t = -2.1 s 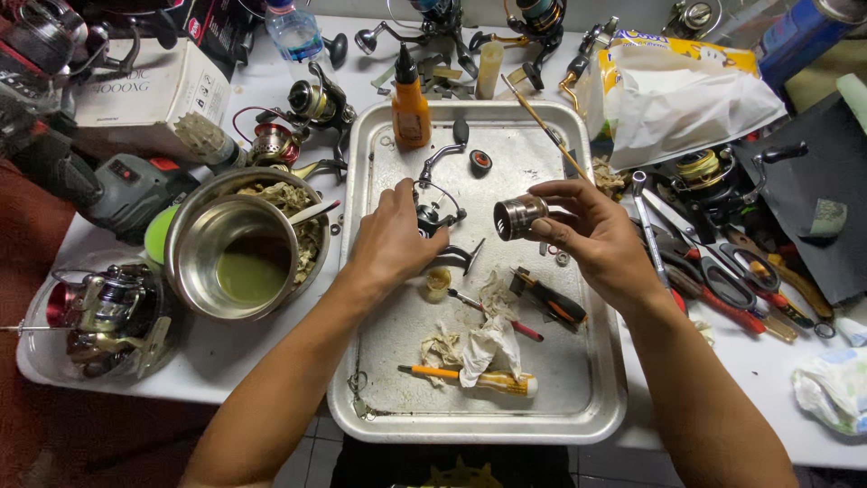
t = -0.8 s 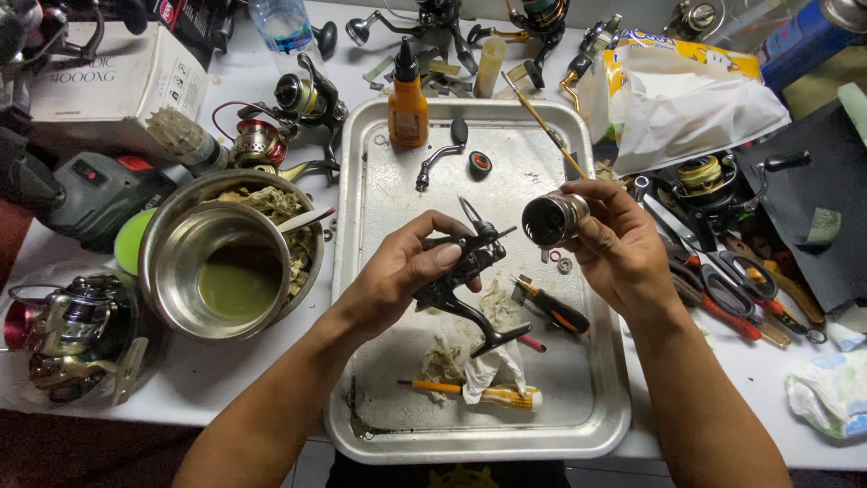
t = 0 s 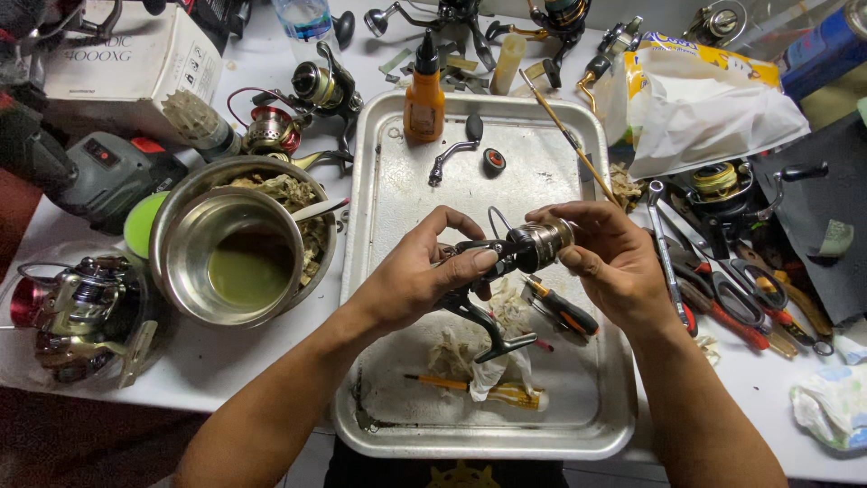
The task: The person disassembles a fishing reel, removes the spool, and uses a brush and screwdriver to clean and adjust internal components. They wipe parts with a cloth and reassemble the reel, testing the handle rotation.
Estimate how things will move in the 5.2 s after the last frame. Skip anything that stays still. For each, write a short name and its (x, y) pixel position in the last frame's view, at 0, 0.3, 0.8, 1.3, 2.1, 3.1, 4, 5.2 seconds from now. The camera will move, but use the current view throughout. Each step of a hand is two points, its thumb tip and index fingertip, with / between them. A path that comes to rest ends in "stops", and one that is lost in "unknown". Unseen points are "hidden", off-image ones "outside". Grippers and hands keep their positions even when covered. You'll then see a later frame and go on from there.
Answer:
black spinning reel body: (467, 268) (467, 268) (470, 278) (471, 289) (452, 252) (440, 230) (422, 231) (446, 257)
metal reel spool: (540, 243) (538, 243) (531, 264) (528, 288) (499, 237) (479, 206) (455, 219) (485, 250)
round black and red drag knob: (493, 161) (493, 161) (493, 161) (493, 161) (493, 161) (493, 161) (492, 164) (515, 243)
left hand: (492, 261)/(485, 242) (490, 260)/(481, 240) (491, 282)/(477, 244) (493, 291)/(497, 260) (479, 283)/(469, 227) (456, 258)/(450, 193) (454, 273)/(457, 218) (486, 289)/(468, 254)
right hand: (562, 251)/(557, 209) (558, 257)/(558, 215) (550, 272)/(541, 241) (551, 280)/(542, 288) (598, 314)/(587, 199) (626, 221)/(587, 180) (492, 187)/(499, 156) (522, 265)/(505, 215)

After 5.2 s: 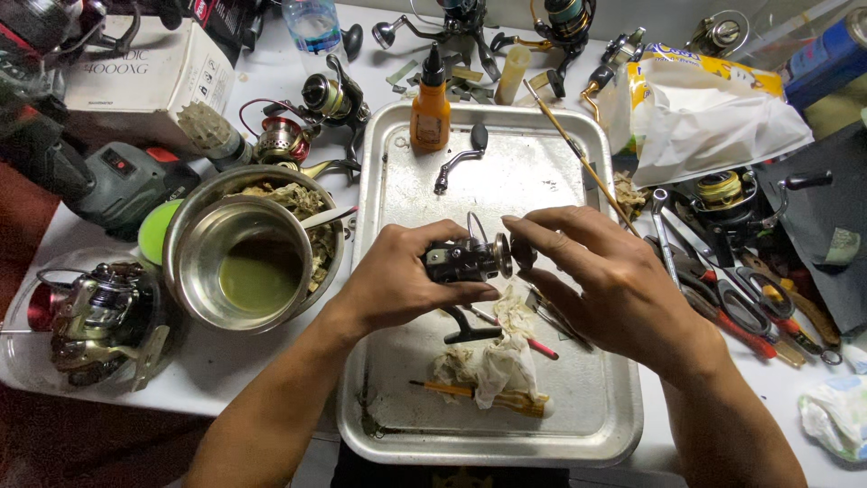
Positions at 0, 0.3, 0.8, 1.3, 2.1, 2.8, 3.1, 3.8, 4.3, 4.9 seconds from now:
black spinning reel body: (452, 264) (451, 268) (445, 273) (444, 269) (440, 301) (441, 309) (446, 300) (448, 297) (449, 287) (451, 276)
metal reel spool: (490, 258) (490, 267) (485, 277) (489, 257) (475, 296) (478, 291) (489, 280) (486, 275) (494, 278) (501, 274)
round black and red drag knob: (520, 251) (519, 263) (515, 276) (520, 250) (537, 255) (526, 265) (525, 259) (513, 267) (512, 278) (519, 274)
left hand: (492, 296)/(474, 261) (491, 300)/(467, 281) (478, 309)/(473, 296) (480, 276)/(483, 279) (443, 308)/(472, 311) (443, 280)/(473, 302) (457, 266)/(472, 297) (467, 256)/(473, 296) (476, 276)/(493, 288) (487, 296)/(470, 272)
right hand: (527, 272)/(510, 223) (527, 286)/(512, 240) (525, 309)/(512, 260) (534, 278)/(520, 225) (569, 276)/(537, 227) (553, 292)/(530, 245) (553, 286)/(541, 244) (532, 295)/(525, 262) (517, 303)/(517, 274) (534, 268)/(529, 247)

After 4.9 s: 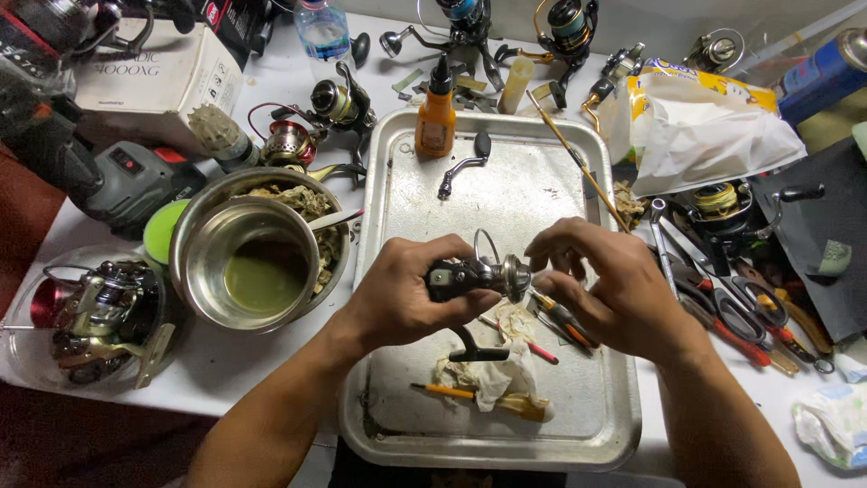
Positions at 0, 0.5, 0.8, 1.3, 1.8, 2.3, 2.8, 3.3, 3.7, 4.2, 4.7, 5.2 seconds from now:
black spinning reel body: (457, 279) (455, 277) (461, 277) (468, 280) (457, 289) (457, 292) (461, 298) (454, 304) (462, 280) stops
left hand: (492, 299)/(474, 275) (493, 292)/(474, 279) (501, 293)/(481, 278) (506, 289)/(483, 290) (498, 267)/(481, 295) (498, 253)/(484, 293) (512, 260)/(487, 305) (486, 253)/(478, 310) (499, 267)/(482, 292) (506, 277)/(486, 290) (497, 273)/(477, 287) (508, 309)/(486, 257)
right hand: (538, 272)/(532, 252) (531, 282)/(531, 250) (525, 251)/(540, 297) (531, 250)/(541, 293) (533, 252)/(537, 281) (522, 268)/(521, 245) (521, 239)/(530, 285) (518, 280)/(525, 268) (511, 287)/(516, 257) (508, 276)/(531, 292) (530, 279)/(525, 249) (534, 274)/(533, 283)

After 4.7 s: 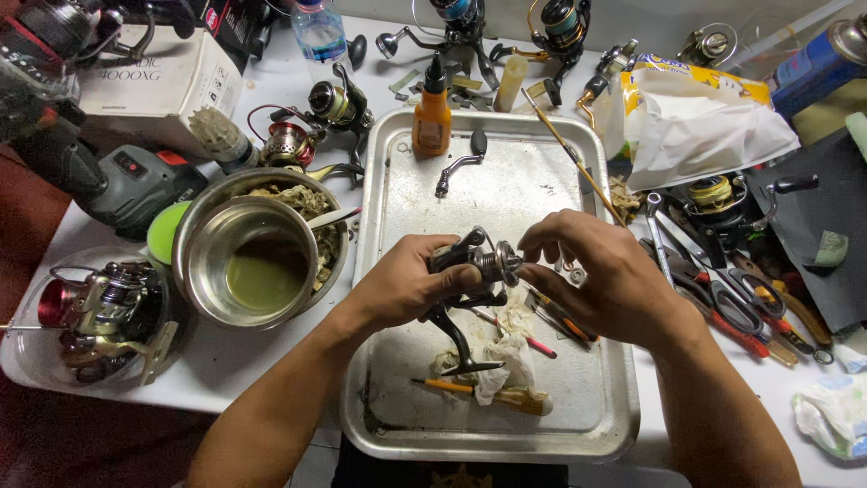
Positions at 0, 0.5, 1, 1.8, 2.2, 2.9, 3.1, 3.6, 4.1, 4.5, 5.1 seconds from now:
black spinning reel body: (458, 268) (455, 273) (447, 261) (433, 251) (435, 251) (455, 260) (455, 260) (455, 266) (468, 266) (469, 263) (473, 256)
metal reel spool: (497, 263) (502, 265) (484, 236) (448, 208) (444, 200) (478, 217) (476, 215) (481, 233) (502, 246) (499, 240) (506, 248)
round black and red drag knob: (512, 262) (518, 266) (500, 231) (456, 194) (449, 183) (486, 202) (484, 202) (493, 219) (513, 235) (514, 226) (518, 241)
left hand: (491, 265)/(473, 279) (501, 300)/(480, 249) (482, 266)/(457, 217) (448, 241)/(447, 221) (399, 200)/(443, 214) (450, 234)/(463, 222) (450, 233)/(464, 216) (483, 286)/(472, 237) (492, 270)/(486, 249) (494, 292)/(474, 228) (487, 287)/(484, 236)
right hand: (524, 271)/(517, 241) (528, 265)/(527, 274) (500, 277)/(506, 259) (554, 238)/(542, 205) (486, 295)/(485, 264) (513, 240)/(506, 240) (558, 225)/(548, 240) (524, 267)/(513, 219) (497, 271)/(513, 256) (529, 235)/(522, 208) (536, 201)/(503, 206)

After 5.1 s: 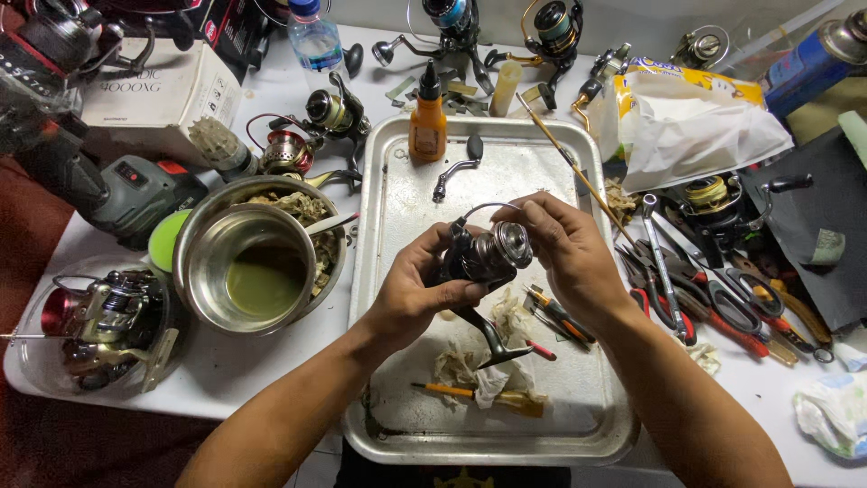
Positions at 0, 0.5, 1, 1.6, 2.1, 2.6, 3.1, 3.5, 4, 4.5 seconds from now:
black spinning reel body: (469, 258) (458, 250) (461, 248) (454, 247) (433, 236) (440, 239) (454, 264) (455, 260) (431, 238) (465, 269)
metal reel spool: (501, 249) (490, 227) (491, 231) (486, 221) (458, 200) (466, 208) (493, 239) (494, 238) (456, 200) (493, 230)
round black and red drag knob: (513, 243) (501, 217) (504, 222) (496, 210) (467, 186) (475, 194) (505, 230) (506, 228) (464, 188) (503, 217)
left hand: (483, 288)/(480, 238) (475, 265)/(467, 225) (480, 273)/(470, 228) (471, 258)/(460, 218) (458, 248)/(432, 208) (464, 254)/(437, 205) (481, 290)/(469, 231) (485, 288)/(470, 229) (471, 259)/(428, 202) (430, 244)/(454, 212)
right hand: (530, 203)/(499, 208) (495, 279)/(499, 179) (509, 247)/(510, 182) (582, 229)/(500, 180) (516, 228)/(527, 182) (492, 263)/(514, 194) (528, 220)/(510, 210) (526, 208)/(501, 220) (505, 223)/(505, 220) (512, 224)/(498, 243)

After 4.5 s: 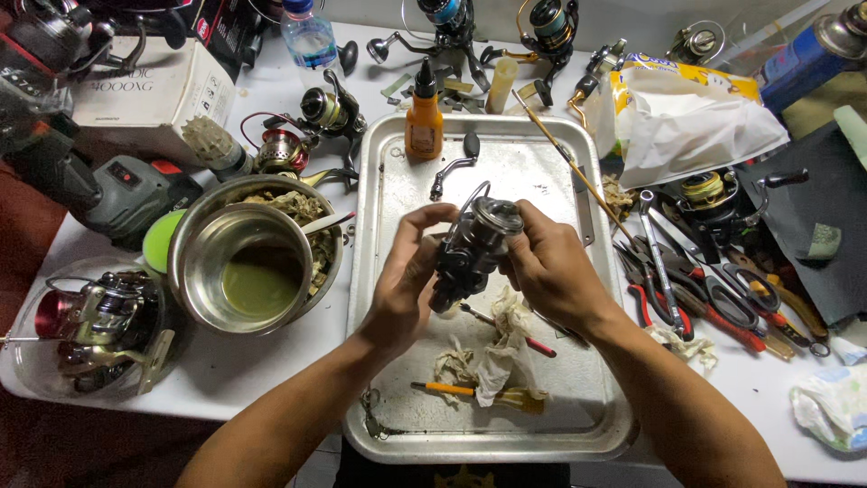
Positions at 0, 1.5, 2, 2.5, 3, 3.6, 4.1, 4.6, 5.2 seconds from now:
black spinning reel body: (462, 267) (443, 227) (448, 231) (443, 237) (435, 247) stops
metal reel spool: (489, 228) (453, 191) (464, 199) (459, 204) (461, 213) stops
round black and red drag knob: (499, 214) (456, 181) (471, 188) (465, 190) (473, 197) (469, 205) (468, 206) (464, 203) (465, 198)
yellow-handled screwdriver with orange shaft: (482, 393) (498, 394) (573, 342) (554, 306) (558, 313) (554, 323) (557, 318) (555, 314) (556, 310)
crumpled white tissue: (503, 367) (514, 364) (521, 390) stops
left hand: (426, 242)/(450, 209) (444, 258)/(450, 215) (465, 263)/(436, 194) (469, 265)/(420, 188) (470, 269)/(420, 208) (465, 269)/(414, 215) (463, 267)/(410, 220) (464, 267)/(409, 223) (469, 265)/(413, 206)
right hand: (508, 221)/(495, 241) (532, 411)/(528, 387) (596, 385)/(588, 339) (569, 342)/(570, 309) (574, 345)/(561, 322) (567, 338)/(519, 338) (559, 345)/(551, 316) (557, 340)/(552, 296) (560, 338)/(559, 301)

